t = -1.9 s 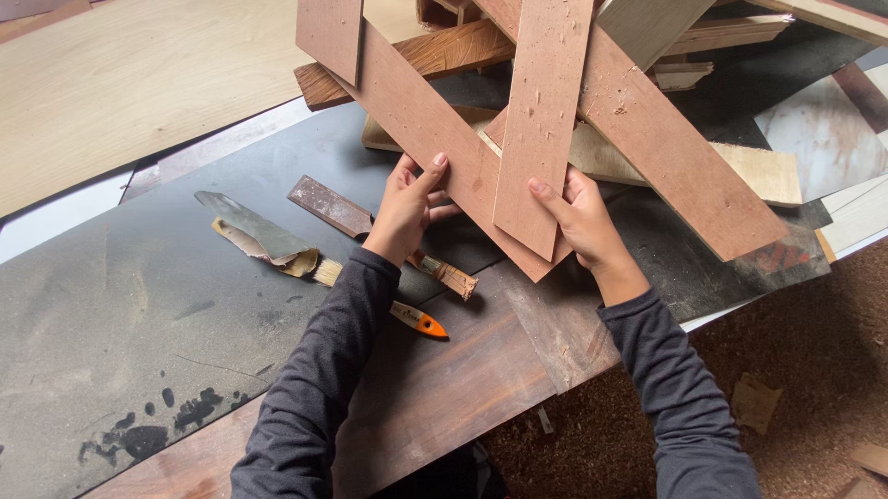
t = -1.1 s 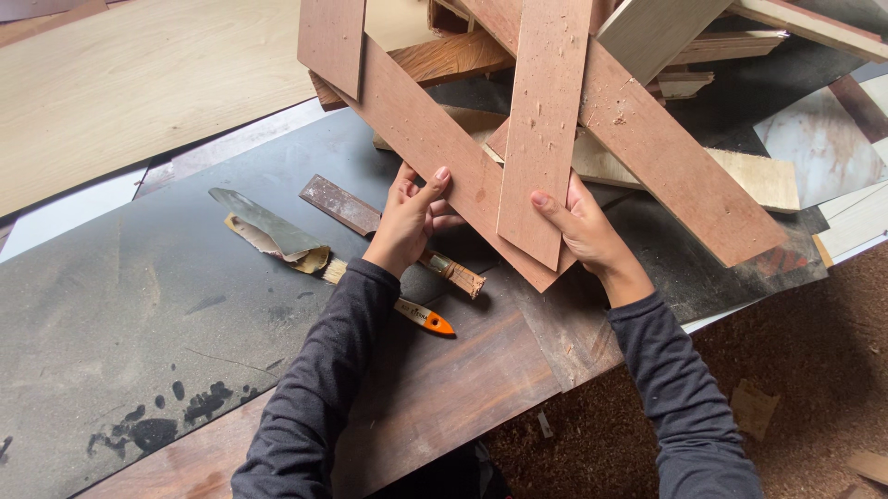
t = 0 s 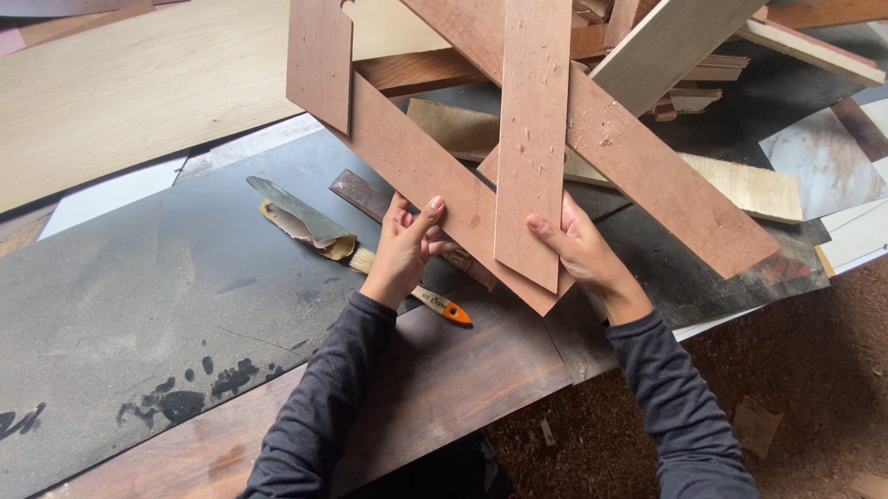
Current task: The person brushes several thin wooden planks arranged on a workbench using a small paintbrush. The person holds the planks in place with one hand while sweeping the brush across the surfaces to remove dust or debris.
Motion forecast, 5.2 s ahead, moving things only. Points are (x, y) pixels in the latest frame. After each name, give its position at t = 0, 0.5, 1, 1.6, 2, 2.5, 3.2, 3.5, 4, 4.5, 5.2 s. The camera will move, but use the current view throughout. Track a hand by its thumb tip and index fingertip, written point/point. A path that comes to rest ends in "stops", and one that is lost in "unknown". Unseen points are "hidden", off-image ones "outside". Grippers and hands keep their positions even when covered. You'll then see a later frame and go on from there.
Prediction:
bunch of thin reddish wooden planks: (524, 105) (501, 117) (478, 128) (441, 155) (392, 190) (346, 234) (305, 293) (297, 302) (290, 304) stops
small paintbrush with orange-tipped handle: (412, 288) (412, 288) (412, 288) (412, 288) (412, 288) (412, 288) (412, 288) (412, 288) (412, 288) (412, 288) (408, 260)
left hand: (437, 201)/(433, 182) (420, 221)/(417, 201) (405, 241)/(398, 219) (378, 276)/(370, 252) (351, 325)/(343, 297) (315, 380)/(306, 351) (292, 460)/(278, 425) (283, 479)/(272, 445) (276, 480)/(268, 450) stops
right hand: (533, 219)/(525, 185) (517, 234)/(511, 199) (504, 249)/(493, 214) (475, 275)/(465, 240) (450, 313)/(438, 269) (415, 358)/(402, 314) (386, 431)/(373, 372) (379, 443)/(368, 386) (367, 441)/(367, 383) (407, 291)/(418, 280) (401, 269)/(413, 252)

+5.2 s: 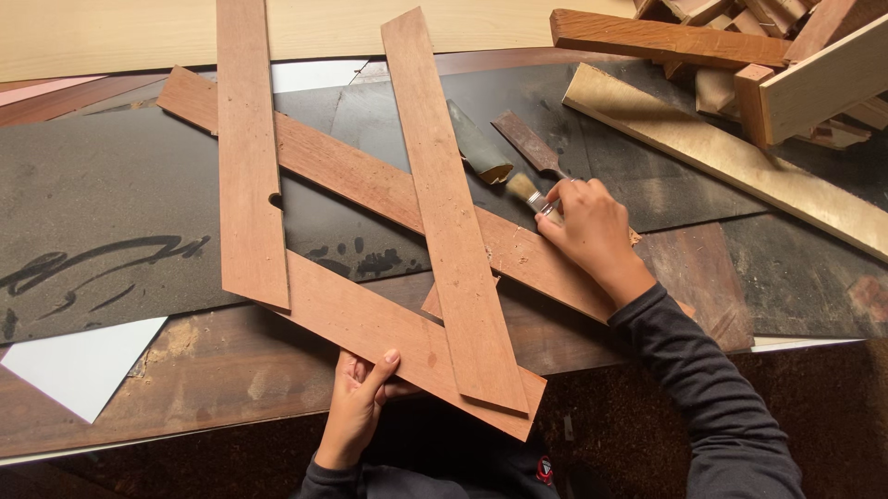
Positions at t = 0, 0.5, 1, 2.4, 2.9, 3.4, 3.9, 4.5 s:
small paintbrush with orange-tipped handle: (547, 211) (571, 182) (616, 183) (656, 236) stops
curled gray-green sandpaper: (477, 146) (477, 146) (477, 146) (477, 136) (494, 137) (683, 123) (720, 149) (707, 151)
chisel with wooden handle: (558, 173) (558, 173) (590, 178) (670, 191) stops
left hand: (392, 352)/(382, 330) (389, 350)/(382, 331) (393, 352)/(382, 326) (379, 353)/(384, 323) (379, 355)/(382, 321) (389, 353)/(391, 329) (403, 354)/(395, 330) (417, 365)/(405, 399)
right hand: (539, 217)/(556, 204) (560, 195)/(577, 171) (602, 196)/(614, 183) (480, 162)/(498, 140) (511, 152)/(516, 136) (691, 155)/(705, 140) (680, 214)/(712, 187) (553, 288)/(579, 224)

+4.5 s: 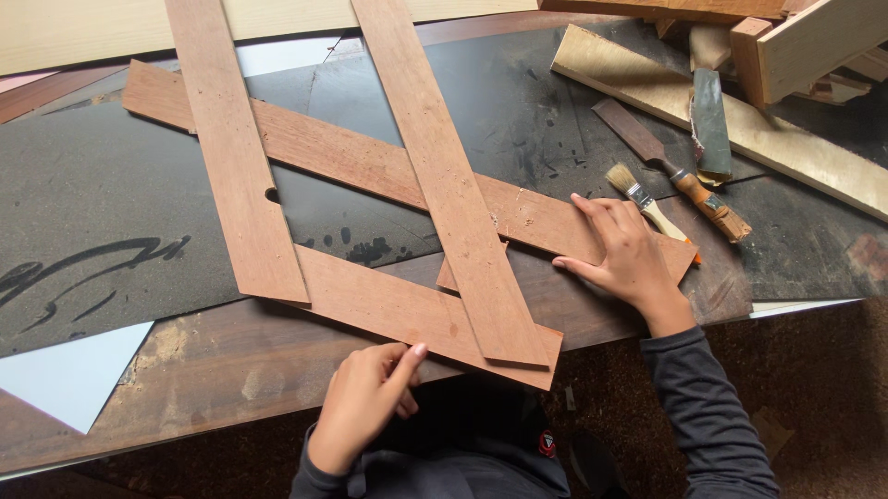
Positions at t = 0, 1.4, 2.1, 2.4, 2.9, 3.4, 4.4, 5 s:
bunch of thin reddish wooden planks: (437, 189) (455, 185) stops
small paintbrush with orange-tipped handle: (653, 212) (653, 212) (653, 212) (646, 200) (690, 142) (608, 154) (571, 152) (557, 158)
left hand: (424, 348)/(413, 382) (329, 237)/(225, 212) (330, 248)/(258, 215) (331, 251)/(261, 217) (329, 251)/(258, 217) (331, 247)/(261, 211) (335, 243)/(266, 208) (337, 243)/(268, 206)
right hand: (555, 263)/(578, 196) (576, 256)/(597, 201) (594, 256)/(611, 201) (642, 215)/(667, 198) (692, 162)/(716, 150) (613, 148)/(610, 142) (578, 141)/(576, 141) (568, 149)/(563, 148)

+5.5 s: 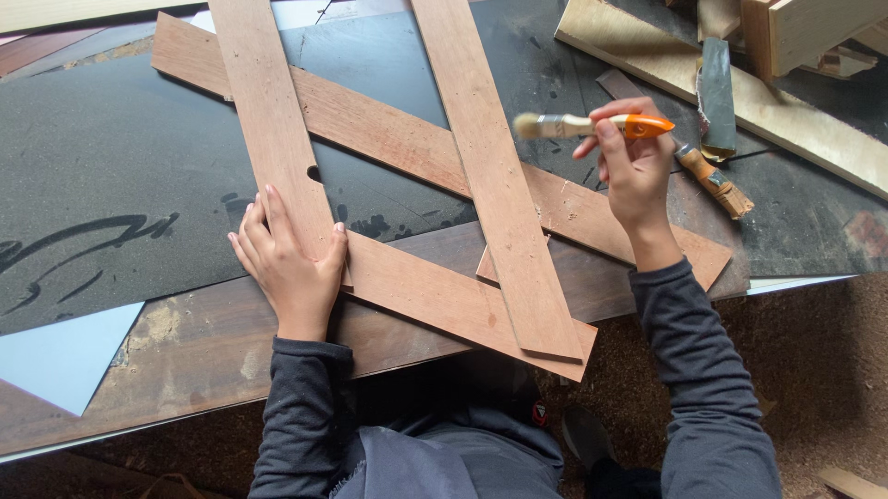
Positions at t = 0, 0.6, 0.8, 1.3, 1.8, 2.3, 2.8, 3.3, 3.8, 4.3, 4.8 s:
small paintbrush with orange-tipped handle: (591, 126) (570, 145) (547, 147) (537, 148) (539, 143) (539, 132) (566, 85) (536, 116) (580, 81) (528, 96) (573, 48)
right hand: (601, 123)/(596, 121) (585, 133)/(572, 134) (562, 132)/(551, 135) (554, 127)/(539, 133) (560, 125)/(545, 131) (567, 110)/(546, 119) (583, 82)/(571, 76) (561, 92)/(543, 102) (611, 69)/(592, 69) (554, 75)/(537, 86) (600, 44)/(585, 41)

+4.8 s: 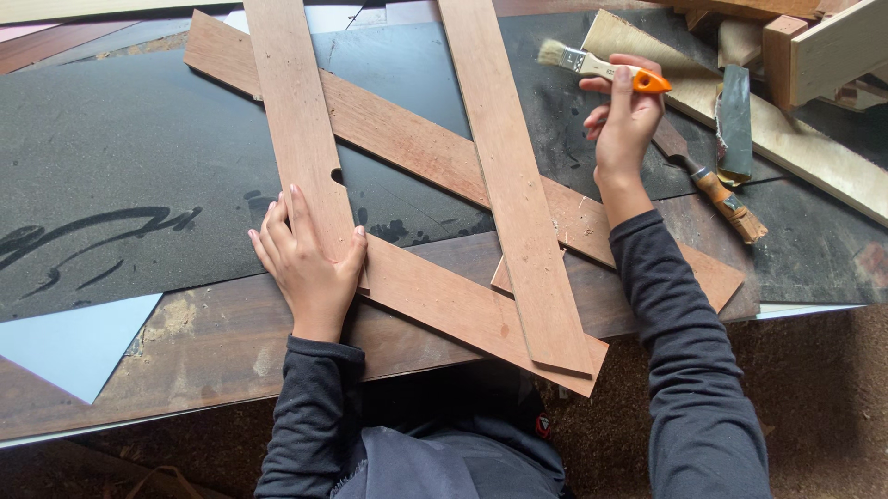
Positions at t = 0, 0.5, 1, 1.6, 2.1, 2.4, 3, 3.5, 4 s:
small paintbrush with orange-tipped handle: (602, 68) (543, 107) (588, 63) (534, 98) (578, 46) (573, 59) (556, 46) (536, 64) (580, 23)
right hand: (629, 66)/(613, 62) (569, 83)/(551, 96) (609, 58)/(594, 56) (559, 72)/(542, 87) (599, 41)/(586, 40) (604, 42)/(581, 51) (578, 33)/(563, 34) (564, 39)/(544, 53) (601, 20)/(589, 15)

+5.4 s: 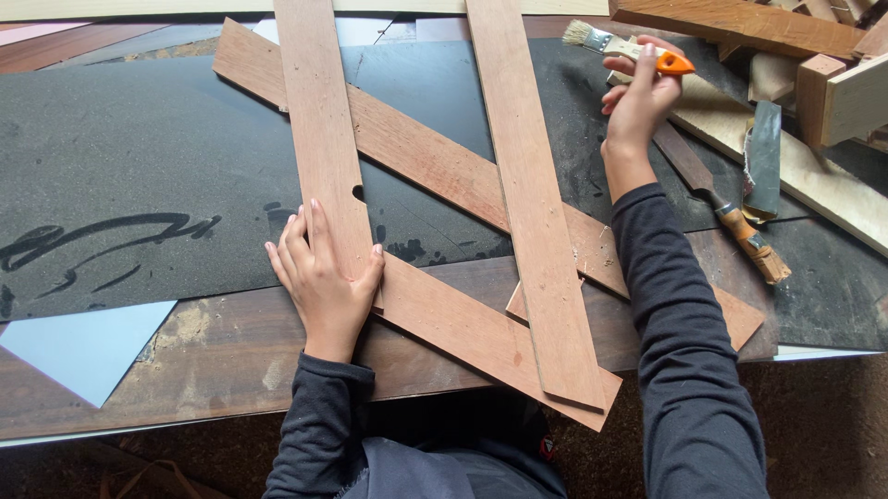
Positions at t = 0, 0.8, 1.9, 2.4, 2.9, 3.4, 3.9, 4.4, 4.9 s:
small paintbrush with orange-tipped handle: (627, 50) (647, 178) (623, 275) (611, 294) (607, 297) (603, 298) (607, 284) (669, 251) (613, 287)
right hand: (655, 45)/(640, 39) (686, 169)/(664, 172) (662, 268)/(643, 270) (650, 283)/(630, 286) (644, 286)/(623, 290) (639, 286)/(621, 290) (641, 271)/(623, 276) (703, 248)/(685, 246) (645, 276)/(628, 280)

